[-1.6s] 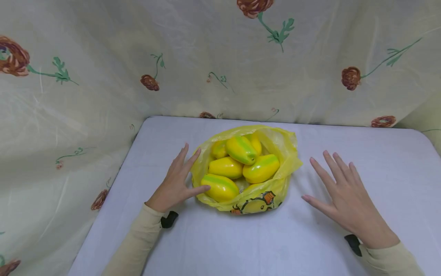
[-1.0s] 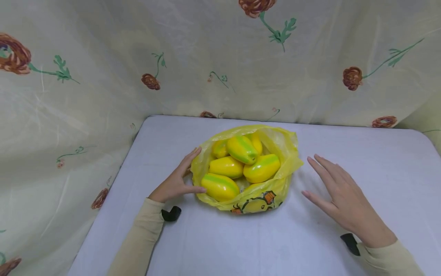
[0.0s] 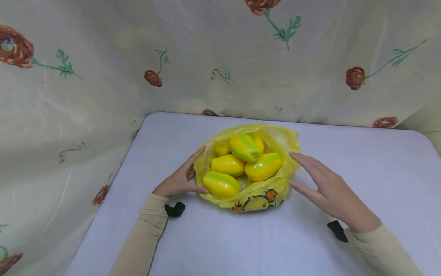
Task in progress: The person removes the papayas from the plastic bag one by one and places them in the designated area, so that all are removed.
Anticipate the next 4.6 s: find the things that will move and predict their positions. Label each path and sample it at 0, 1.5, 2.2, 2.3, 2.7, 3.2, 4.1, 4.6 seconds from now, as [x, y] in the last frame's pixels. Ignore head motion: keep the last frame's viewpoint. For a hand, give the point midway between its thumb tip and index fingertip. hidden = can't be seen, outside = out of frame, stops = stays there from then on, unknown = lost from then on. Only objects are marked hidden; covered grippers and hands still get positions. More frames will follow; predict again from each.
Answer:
right hand: [290, 167] [259, 144] [246, 144] [246, 144] [242, 146] [241, 146] [245, 146] [249, 147]

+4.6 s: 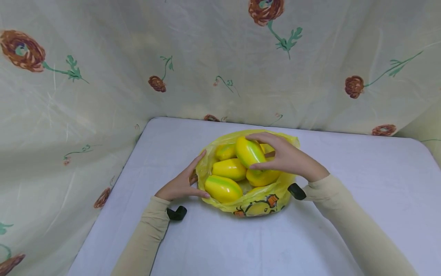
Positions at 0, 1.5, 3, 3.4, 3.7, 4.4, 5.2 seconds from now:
yellow papaya with green stripe: [251, 154] [270, 165] [295, 174] [304, 176] [308, 178] [314, 181] [313, 182]
right hand: [251, 152] [273, 164] [296, 172] [304, 173] [308, 172] [313, 174] [312, 176]

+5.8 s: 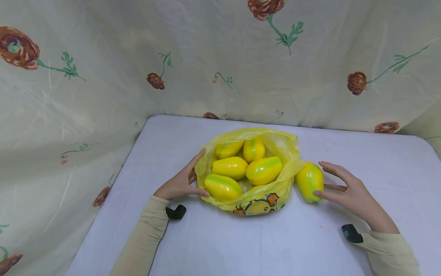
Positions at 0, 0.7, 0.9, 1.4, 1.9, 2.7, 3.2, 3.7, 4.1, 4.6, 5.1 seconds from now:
right hand: [314, 174] [311, 175] [312, 174] [317, 171] [318, 166] [303, 161] [289, 161] [280, 160] [272, 163] [265, 167] [262, 171]

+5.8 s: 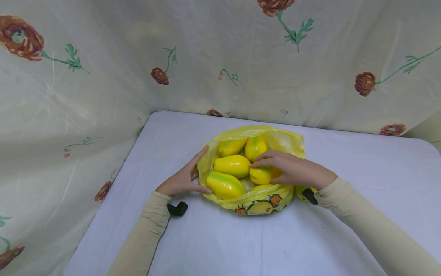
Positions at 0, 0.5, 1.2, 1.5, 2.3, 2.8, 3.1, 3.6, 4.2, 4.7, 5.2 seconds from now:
yellow papaya with green stripe: [267, 171] [266, 170] [265, 167] [265, 166] [269, 160] [271, 160] [269, 163] [271, 163] [283, 162] [293, 162] [304, 164]
right hand: [264, 172] [263, 171] [264, 164] [267, 161] [275, 152] [278, 151] [276, 156] [277, 156] [290, 153] [300, 154] [310, 155]

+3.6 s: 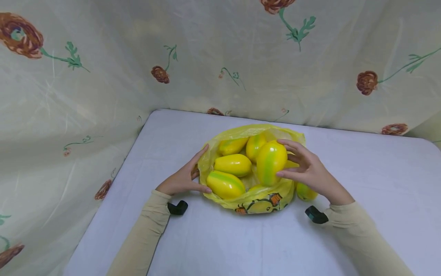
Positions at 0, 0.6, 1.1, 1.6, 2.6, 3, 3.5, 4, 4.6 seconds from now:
yellow papaya with green stripe: [271, 163] [284, 161] [294, 162] [305, 163] [329, 166] [339, 168] [344, 168] [340, 168] [336, 170]
right hand: [278, 155] [291, 153] [301, 153] [311, 155] [335, 159] [345, 160] [349, 159] [343, 160] [338, 161]

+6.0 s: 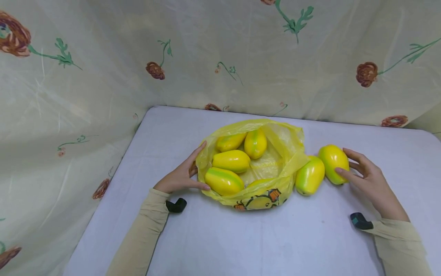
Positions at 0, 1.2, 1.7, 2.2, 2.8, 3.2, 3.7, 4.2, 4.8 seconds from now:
right hand: [335, 156] [350, 151] [344, 149] [328, 152] [296, 157] [281, 159] [273, 160] [261, 162] [249, 166]

